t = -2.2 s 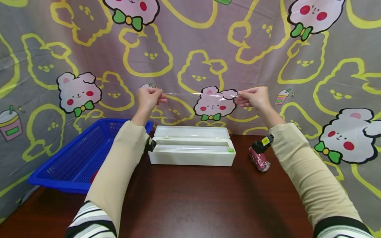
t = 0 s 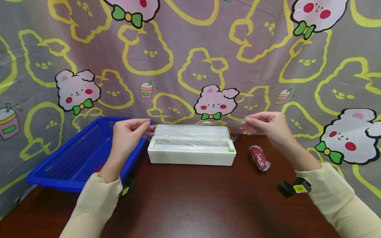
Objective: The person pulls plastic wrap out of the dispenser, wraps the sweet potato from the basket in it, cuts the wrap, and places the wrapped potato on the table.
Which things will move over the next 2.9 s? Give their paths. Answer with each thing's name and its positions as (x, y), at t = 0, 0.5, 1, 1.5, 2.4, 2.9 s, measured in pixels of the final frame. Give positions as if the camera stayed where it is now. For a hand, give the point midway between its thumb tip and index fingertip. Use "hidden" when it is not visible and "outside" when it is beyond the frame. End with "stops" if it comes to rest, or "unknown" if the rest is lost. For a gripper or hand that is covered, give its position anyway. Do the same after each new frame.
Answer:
clear plastic wrap sheet: (196, 131) (199, 165) (199, 188) (195, 188) stops
left hand: (148, 122) (154, 165) (158, 198) (157, 206) (160, 207) (154, 194)
right hand: (245, 121) (249, 163) (242, 198) (235, 207) stops

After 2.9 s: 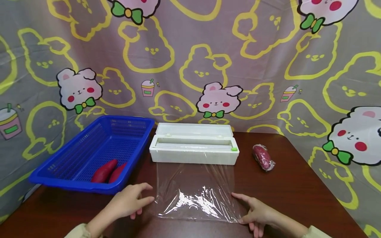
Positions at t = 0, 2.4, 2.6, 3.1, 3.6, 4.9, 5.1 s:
clear plastic wrap sheet: (196, 190) (196, 191) (197, 190) (196, 190) (197, 190) (200, 182) (201, 182)
purple-red sweet potato: (104, 171) (108, 169) (107, 164) (102, 137) (141, 142) (199, 200) (200, 201)
left hand: (155, 195) (103, 169) (105, 161) (97, 135) (137, 138) (199, 196) (199, 195)

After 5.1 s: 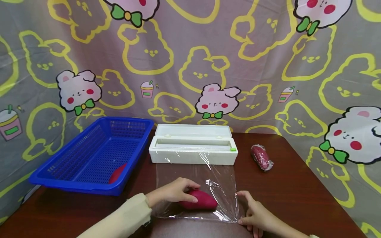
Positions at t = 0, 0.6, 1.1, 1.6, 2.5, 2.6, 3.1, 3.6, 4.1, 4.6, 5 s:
clear plastic wrap sheet: (201, 182) (197, 184) (197, 183) (197, 182) (198, 179) (198, 178) (199, 175) (199, 172) (198, 167) (199, 163) (199, 160)
purple-red sweet potato: (199, 200) (197, 198) (197, 198) (197, 198) (199, 194) (200, 192) (198, 183) (198, 180) (198, 171) (198, 164) (199, 160)
left hand: (198, 195) (153, 222) (156, 218) (158, 216) (164, 195) (165, 193) (171, 192) (171, 184) (170, 172) (175, 161) (176, 157)
right hand: (236, 210) (238, 224) (239, 220) (239, 216) (237, 196) (235, 192) (227, 190) (227, 184) (226, 167) (218, 163) (215, 159)

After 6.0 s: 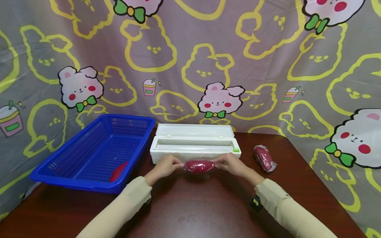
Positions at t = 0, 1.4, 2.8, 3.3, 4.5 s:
clear plastic wrap sheet: (199, 165) (207, 170) stops
left hand: (183, 167) (186, 162) (239, 149) (237, 150) (229, 151)
right hand: (212, 165) (232, 149) (234, 152) stops

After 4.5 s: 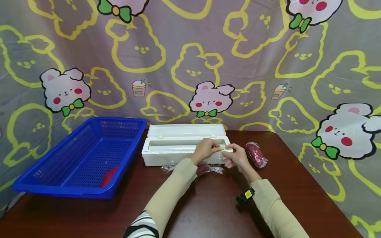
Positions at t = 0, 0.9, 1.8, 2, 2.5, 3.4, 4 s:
green slide cutter: (222, 148) (205, 148) (170, 149) (168, 148) (167, 149) (152, 149) hidden
left hand: (221, 150) (204, 150) (168, 149) (167, 149) (166, 149) (159, 149) (154, 146)

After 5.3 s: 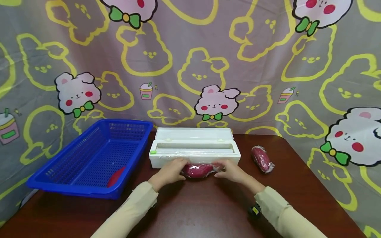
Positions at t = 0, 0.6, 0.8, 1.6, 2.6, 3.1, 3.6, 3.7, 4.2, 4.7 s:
clear plastic wrap sheet: (198, 169) (200, 180) (202, 185) (203, 191) (204, 201) (204, 194) (203, 184) (203, 183) (206, 181) (207, 183)
purple-red sweet potato: (198, 171) (200, 183) (202, 187) (203, 191) (204, 201) (204, 194) (203, 185) (203, 183) (206, 181) (207, 183)
left hand: (187, 172) (189, 186) (189, 192) (194, 189) (190, 205) (184, 199) (190, 189) (193, 187) (196, 180) (199, 184)
right hand: (213, 170) (213, 186) (214, 191) (216, 198) (220, 206) (220, 198) unknown

